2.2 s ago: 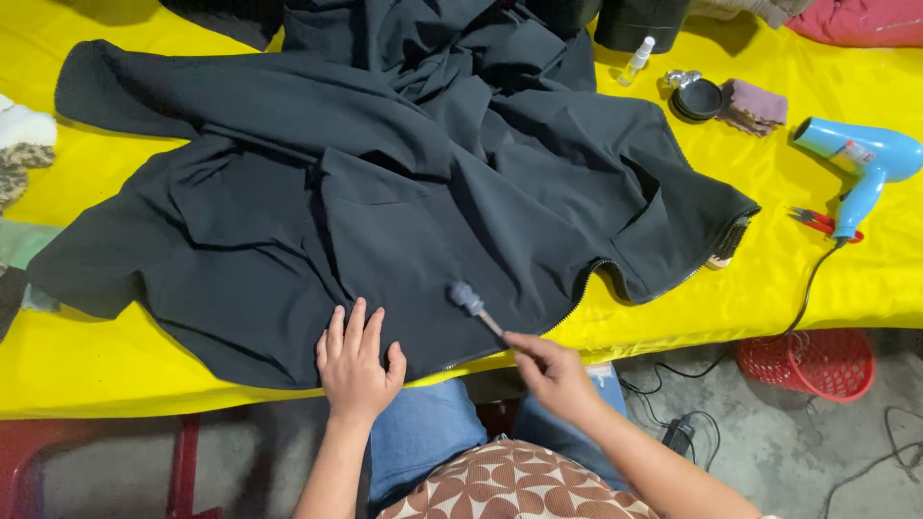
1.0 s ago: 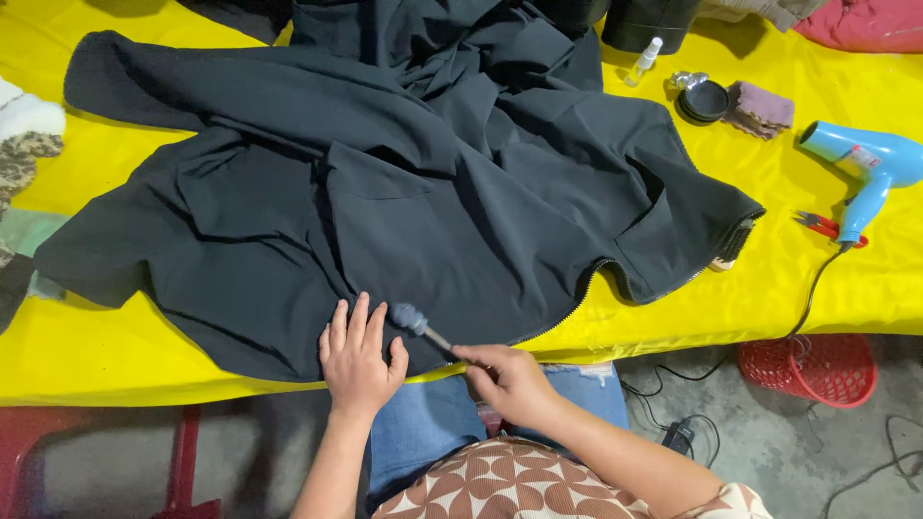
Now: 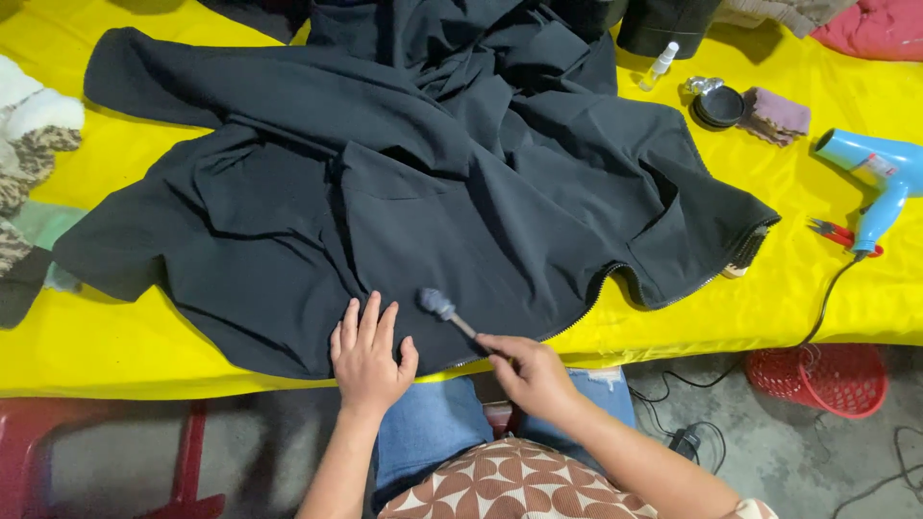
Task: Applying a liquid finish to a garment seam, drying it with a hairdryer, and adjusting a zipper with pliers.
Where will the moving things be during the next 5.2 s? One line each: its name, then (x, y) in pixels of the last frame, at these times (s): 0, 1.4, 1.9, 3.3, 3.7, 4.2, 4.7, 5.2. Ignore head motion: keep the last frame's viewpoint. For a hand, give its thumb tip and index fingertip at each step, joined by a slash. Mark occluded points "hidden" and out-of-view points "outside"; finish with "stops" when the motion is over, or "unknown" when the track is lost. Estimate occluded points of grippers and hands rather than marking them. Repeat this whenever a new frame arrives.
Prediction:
wooden swab stick with blue-grey cloth tip: (469, 332) (448, 346) (504, 315) (510, 310) (454, 347) (494, 326) (500, 327) (455, 354)
right hand: (494, 357)/(480, 339) (477, 369)/(461, 352) (524, 347)/(512, 325) (528, 343)/(516, 321) (485, 371)/(468, 353) (516, 357)/(503, 336) (525, 358)/(512, 337) (486, 379)/(469, 360)

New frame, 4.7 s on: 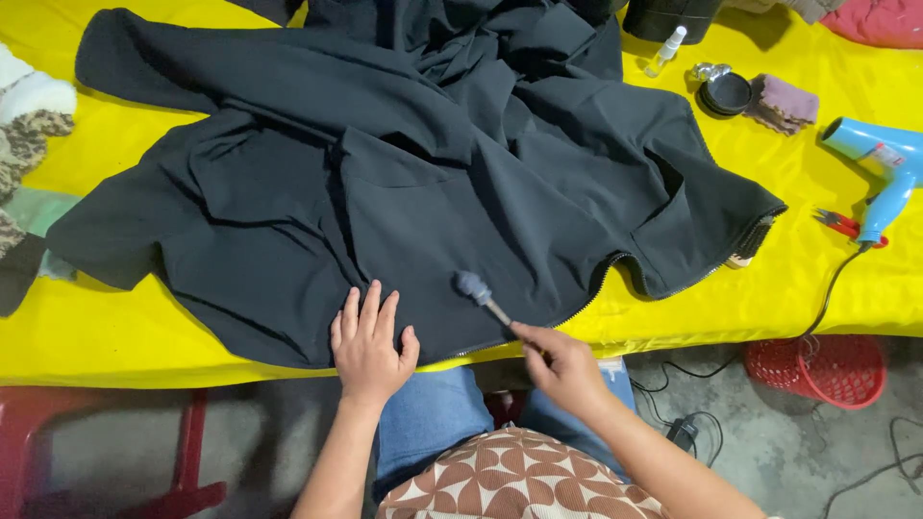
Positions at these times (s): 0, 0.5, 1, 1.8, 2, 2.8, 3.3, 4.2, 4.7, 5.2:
wooden swab stick with blue-grey cloth tip: (502, 317) (456, 343) (511, 311) (504, 314) (454, 340) (459, 321) (468, 314) (440, 326) (479, 307) (505, 300)
right hand: (527, 348)/(514, 327) (488, 369)/(471, 350) (532, 346)/(521, 325) (524, 347)/(513, 327) (486, 362)/(469, 346) (487, 346)/(472, 328) (493, 343)/(478, 324) (469, 349)/(453, 333) (502, 338)/(488, 318) (526, 331)/(515, 311)

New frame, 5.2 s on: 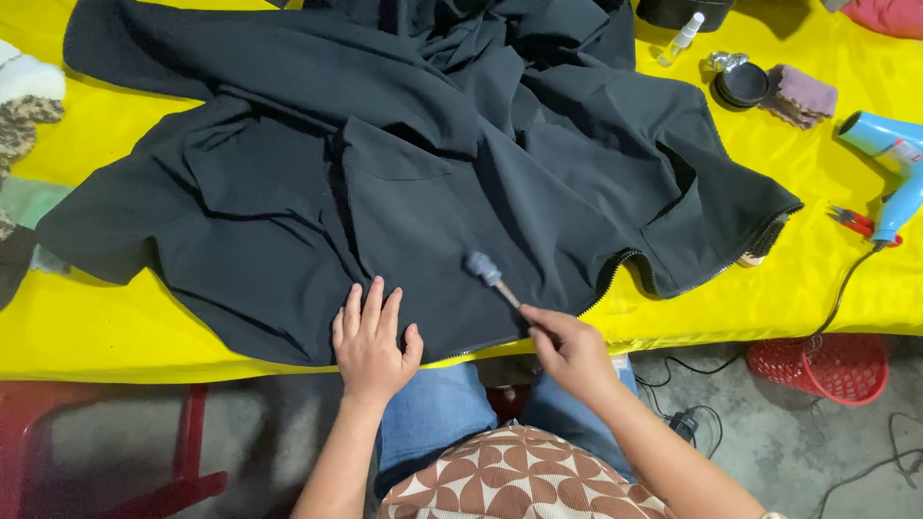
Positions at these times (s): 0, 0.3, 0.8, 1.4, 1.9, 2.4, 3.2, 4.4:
wooden swab stick with blue-grey cloth tip: (511, 298) (475, 320) (521, 302) (521, 309) (485, 328) (529, 289) (572, 270) (572, 270)
left hand: (411, 325)/(398, 291) (411, 326)/(399, 292) (412, 326)/(400, 292) (412, 325)/(401, 291) (412, 325)/(401, 291) (412, 326)/(400, 292) (533, 427)/(540, 396) (527, 379)/(522, 365)
right hand: (532, 332)/(521, 311) (500, 348)/(486, 329) (543, 338)/(532, 317) (542, 343)/(530, 322) (512, 356)/(499, 338) (552, 330)/(545, 302) (696, 272)/(698, 258) (896, 136)/outside

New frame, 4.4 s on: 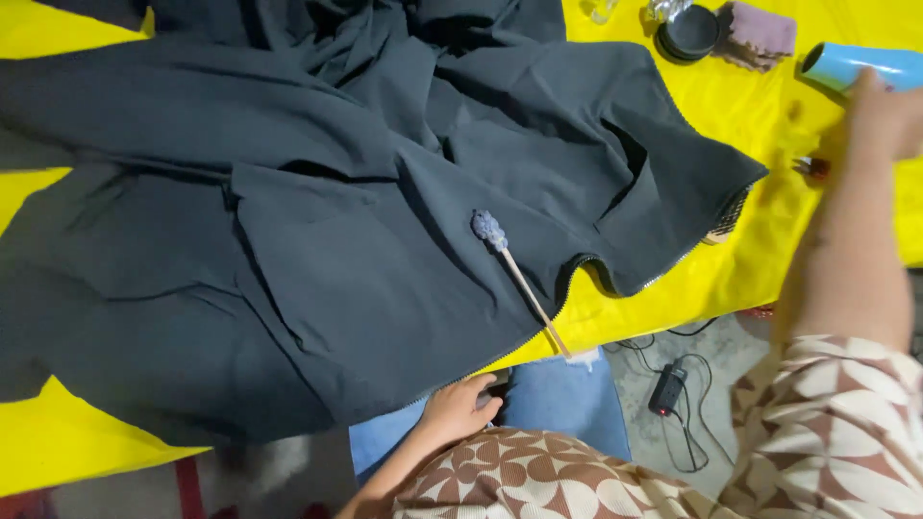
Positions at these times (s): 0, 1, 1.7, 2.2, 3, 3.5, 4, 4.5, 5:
blue hairdryer: (880, 75) (813, 280) (435, 428) (420, 433) (502, 424) (501, 444) (536, 420) (561, 398) (564, 428)
left hand: (499, 397)/(494, 376) (492, 434)/(493, 404) (410, 370)/(385, 333) (416, 341)/(386, 294) (434, 388)/(394, 343) (420, 384)/(386, 343) (488, 415)/(471, 363) (448, 421)/(415, 373) (489, 428)/(469, 375)
right hand: (863, 61)/(896, 78) (806, 313)/(760, 301) (475, 416)/(490, 351) (471, 434)/(482, 401) (528, 428)/(537, 400) (525, 440)/(536, 412) (551, 429)/(562, 402) (580, 423)/(587, 387) (586, 441)/(585, 405)

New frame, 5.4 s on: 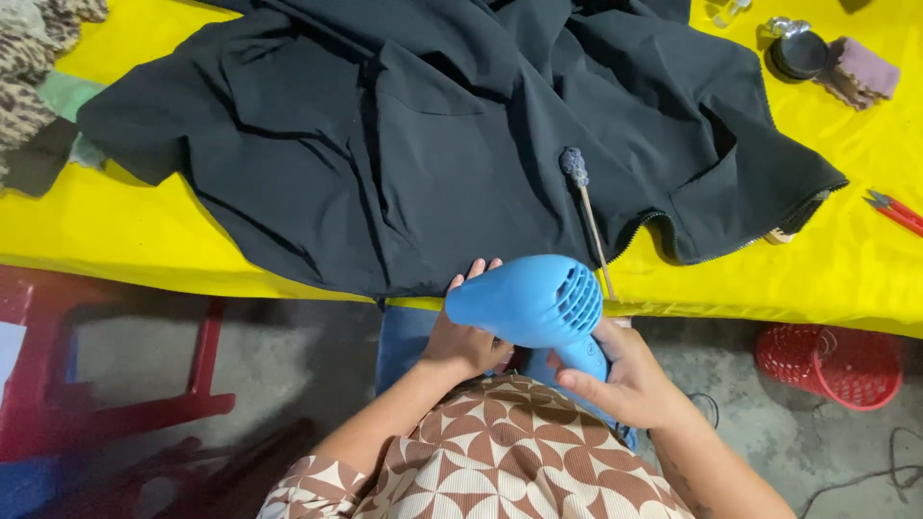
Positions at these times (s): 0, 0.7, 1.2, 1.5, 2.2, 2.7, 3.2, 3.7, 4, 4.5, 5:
blue hairdryer: (537, 308) (572, 296) (614, 299) (651, 269) (557, 267) (563, 241) (586, 244) (558, 268) (583, 274) (623, 257) (597, 218)
left hand: (514, 328)/(510, 274) (518, 334)/(508, 277) (533, 354)/(526, 305) (526, 345)/(522, 288) (505, 331)/(484, 299) (499, 303)/(469, 251) (455, 262)/(438, 219) (428, 273)/(407, 230) (429, 270)/(411, 230) (442, 267)/(423, 232) (430, 240)/(406, 202)
right hand: (557, 378)/(552, 354) (590, 367)/(587, 339) (628, 367)/(624, 341) (636, 343)/(638, 320) (560, 343)/(567, 313) (551, 311)/(566, 285) (577, 315)/(591, 267) (569, 338)/(567, 322) (587, 342)/(594, 315) (613, 325)/(624, 296) (581, 289)/(594, 255)

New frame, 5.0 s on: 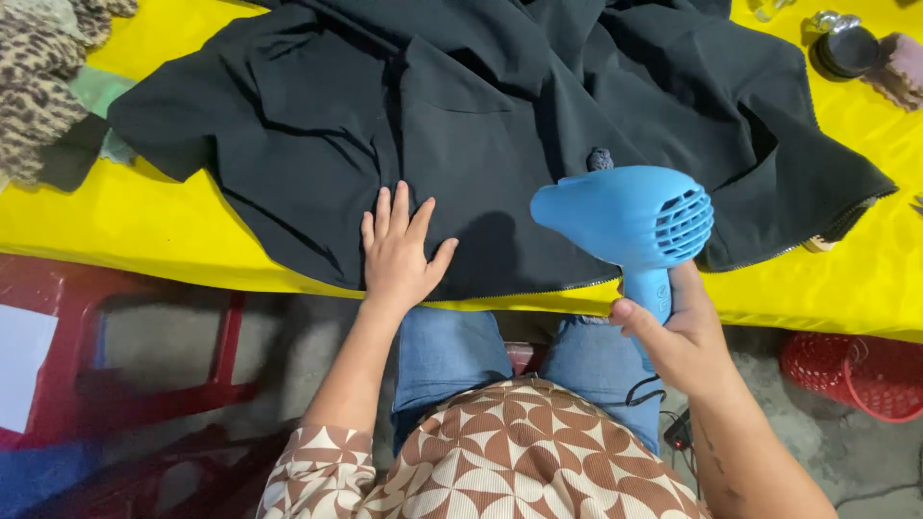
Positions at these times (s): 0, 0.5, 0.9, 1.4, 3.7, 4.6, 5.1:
wooden swab stick with blue-grey cloth tip: (613, 223) (613, 223) (613, 223) (613, 223) (613, 223) (707, 246) (678, 253)
blue hairdryer: (632, 226) (569, 245) (559, 255) (603, 240) hidden hidden hidden
dark zippered jacket: (500, 87) (500, 87) (500, 87) (500, 87) (500, 87) (500, 125) (498, 121)
left hand: (454, 243)/(431, 203) (453, 240)/(430, 202) (452, 239)/(430, 203) (452, 239)/(430, 203) (419, 286)/(406, 287) (424, 203)/(427, 207) (429, 215)/(437, 223)
right hand: (613, 300)/(627, 264) (570, 318)/(581, 280) (562, 334)/(567, 290) (597, 319)/(607, 275) (836, 188)/(844, 174) (647, 262)/(681, 237) (668, 252)/(667, 248)

